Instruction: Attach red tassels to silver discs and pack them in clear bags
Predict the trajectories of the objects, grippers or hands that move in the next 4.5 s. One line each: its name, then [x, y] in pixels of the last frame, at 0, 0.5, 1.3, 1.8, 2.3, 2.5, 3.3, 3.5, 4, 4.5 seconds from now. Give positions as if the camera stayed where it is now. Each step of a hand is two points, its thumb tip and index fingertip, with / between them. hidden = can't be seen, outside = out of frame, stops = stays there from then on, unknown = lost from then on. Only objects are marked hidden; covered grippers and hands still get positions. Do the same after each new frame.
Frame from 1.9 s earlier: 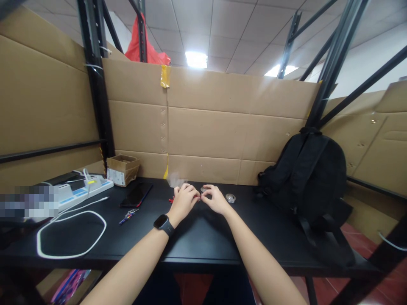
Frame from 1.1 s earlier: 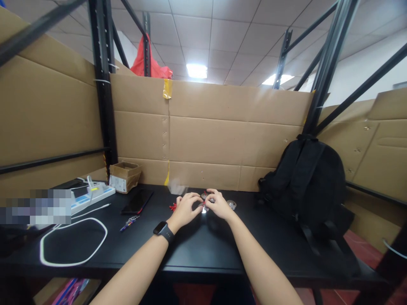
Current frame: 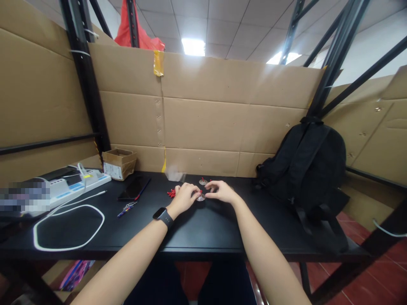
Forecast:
silver disc: [201, 197] [209, 188] [228, 189] [228, 190] hidden hidden hidden hidden [232, 191] [232, 191]
silver disc: [211, 184] [211, 184] [211, 184] [211, 184] [211, 183] [210, 185] [211, 179] [204, 178] [203, 178] [210, 177]
left hand: [200, 192]/[200, 195] [196, 187]/[197, 185] [165, 178]/[166, 173] [196, 186]/[203, 180] [203, 179]/[203, 182] [201, 178]/[200, 182] [197, 178]/[198, 180] [198, 179]/[198, 180] [201, 180]/[201, 182] [188, 185]/[185, 184]
right hand: [208, 195]/[206, 188] [210, 194]/[209, 183] [228, 193]/[227, 185] [230, 195]/[229, 186] [212, 185]/[208, 185] [215, 185]/[210, 186] [212, 182]/[210, 179] [207, 181]/[205, 177] [206, 179]/[203, 176] [212, 177]/[210, 174]

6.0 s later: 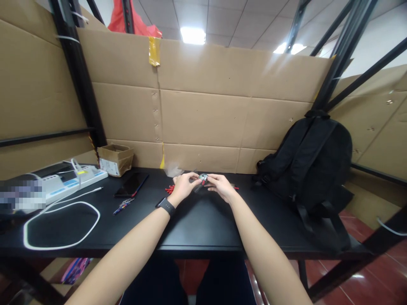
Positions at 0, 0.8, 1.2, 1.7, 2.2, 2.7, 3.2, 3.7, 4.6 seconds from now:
silver disc: [203, 178] [205, 186] [209, 181] [210, 186] [211, 180] [220, 193] [224, 201] [229, 204] [214, 204]
small clear plastic bag: hidden hidden [198, 183] [198, 182] [198, 181] [211, 192] [213, 188] [214, 198] [215, 202]
left hand: [202, 180]/[200, 179] [202, 186]/[203, 184] [196, 185]/[199, 181] [198, 187]/[203, 187] [193, 181]/[198, 179] [211, 204]/[216, 201] [213, 198]/[222, 194] [215, 209]/[222, 207] [213, 210]/[223, 205]
right hand: [207, 178]/[203, 177] [208, 188]/[205, 180] [207, 186]/[207, 177] [208, 190]/[207, 186] [211, 185]/[211, 182] [216, 199]/[218, 192] [222, 202]/[222, 199] [227, 208]/[227, 200] [223, 208]/[219, 208]

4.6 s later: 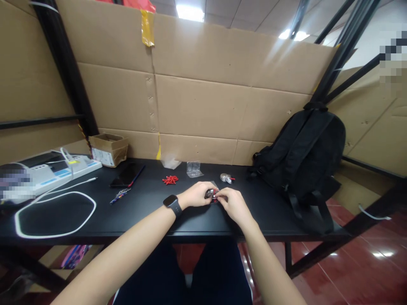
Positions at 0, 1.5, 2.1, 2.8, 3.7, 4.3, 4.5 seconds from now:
silver disc: [211, 194] [193, 219] [195, 213] [193, 213] [192, 206] stops
small clear plastic bag: [212, 192] [193, 221] [196, 211] [193, 213] [192, 206] stops
small clear plastic bag: [194, 169] [194, 169] [194, 169] [194, 169] [192, 169] [185, 165] [176, 159]
left hand: [210, 199]/[219, 195] [190, 239]/[195, 218] [188, 214]/[191, 209] [186, 218]/[191, 212] [178, 198]/[179, 187] [169, 198]/[171, 190] [169, 197]/[172, 191]
right hand: [219, 198]/[216, 198] [203, 230]/[196, 219] [208, 210]/[208, 199] [203, 217]/[197, 212] [198, 178]/[187, 160] [191, 157]/[190, 159] [179, 155]/[179, 155]

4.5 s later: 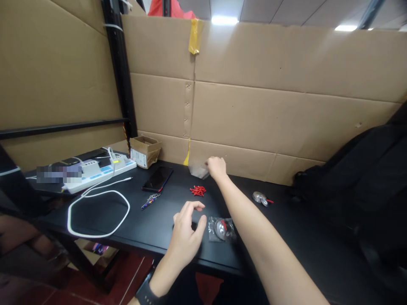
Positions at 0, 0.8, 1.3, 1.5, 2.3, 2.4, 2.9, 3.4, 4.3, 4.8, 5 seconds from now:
silver disc: [261, 199] [261, 199] [261, 199] [261, 199] [261, 199] [261, 199] [264, 197] [270, 197] [274, 190] stops
silver disc: [222, 229] [222, 231] [227, 268] [230, 258] [251, 209] [253, 204] [261, 185] stops
small clear plastic bag: [221, 229] [222, 231] [228, 270] [231, 261] [255, 183] [256, 182] [261, 185] stops
small clear plastic bag: hidden hidden hidden hidden hidden hidden hidden [207, 175] [228, 190] [241, 200] [241, 199]
left hand: [202, 217]/[204, 209] [217, 239]/[222, 221] [217, 278]/[226, 262] [218, 259]/[225, 256] [206, 224]/[211, 219] [207, 224]/[212, 219] [208, 225]/[213, 220] [206, 182]/[208, 181] [216, 172]/[218, 171] [235, 207]/[241, 209] [232, 203]/[242, 203]
right hand: [208, 165]/[208, 164] [215, 179]/[212, 173] [237, 291]/[226, 257] [243, 268]/[232, 257] [259, 183]/[258, 181] [261, 184]/[259, 181] [264, 203]/[262, 190] [267, 203]/[265, 190] [269, 195]/[269, 182] stops

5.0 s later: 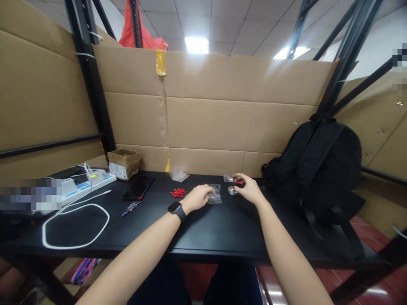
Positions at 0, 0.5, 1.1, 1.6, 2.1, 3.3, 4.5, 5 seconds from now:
silver disc: [239, 183] [220, 196] [224, 192] [238, 189] [226, 209] stops
silver disc: [232, 191] [232, 191] [232, 191] [232, 191] [232, 191] [234, 188] [203, 177] [202, 178]
small clear plastic bag: [214, 194] [209, 195] [209, 192] [209, 190] [205, 191] stops
left hand: [207, 198]/[215, 197] [209, 200]/[209, 200] [210, 198]/[210, 195] [208, 193]/[211, 191] [183, 183]/[183, 182] [189, 183]/[189, 183] [201, 177]/[202, 177] [201, 179]/[202, 179]
right hand: [236, 189]/[235, 177] [219, 203]/[215, 194] [225, 197]/[222, 190] [238, 194]/[240, 186] [232, 204]/[230, 196] [233, 192]/[234, 184] [204, 180]/[207, 174] [202, 184]/[205, 176]

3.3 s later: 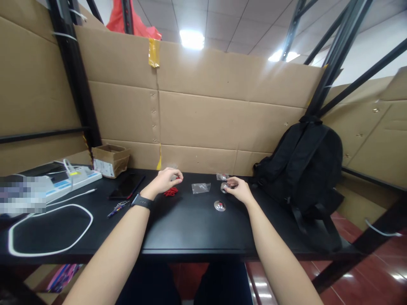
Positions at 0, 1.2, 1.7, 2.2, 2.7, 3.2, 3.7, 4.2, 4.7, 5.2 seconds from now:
silver disc: [226, 186] [196, 174] [195, 176] [195, 177] [196, 179] [196, 178] [196, 179] [194, 179] [196, 179] [204, 179]
left hand: [182, 181]/[182, 181] [194, 175]/[195, 175] [194, 176]/[195, 177] [195, 176]/[195, 176] [195, 179]/[195, 180] [196, 179]/[196, 182] [199, 188]/[200, 173] [197, 186]/[197, 174] [196, 185]/[194, 175] [185, 191]/[186, 192]
right hand: [225, 190]/[227, 182] [197, 178]/[200, 171] [195, 182]/[198, 174] [198, 179]/[196, 175] [197, 181]/[197, 180] [200, 179]/[199, 182] [199, 179]/[199, 181] [201, 180]/[202, 178] [195, 189]/[195, 176] [201, 186]/[202, 174]

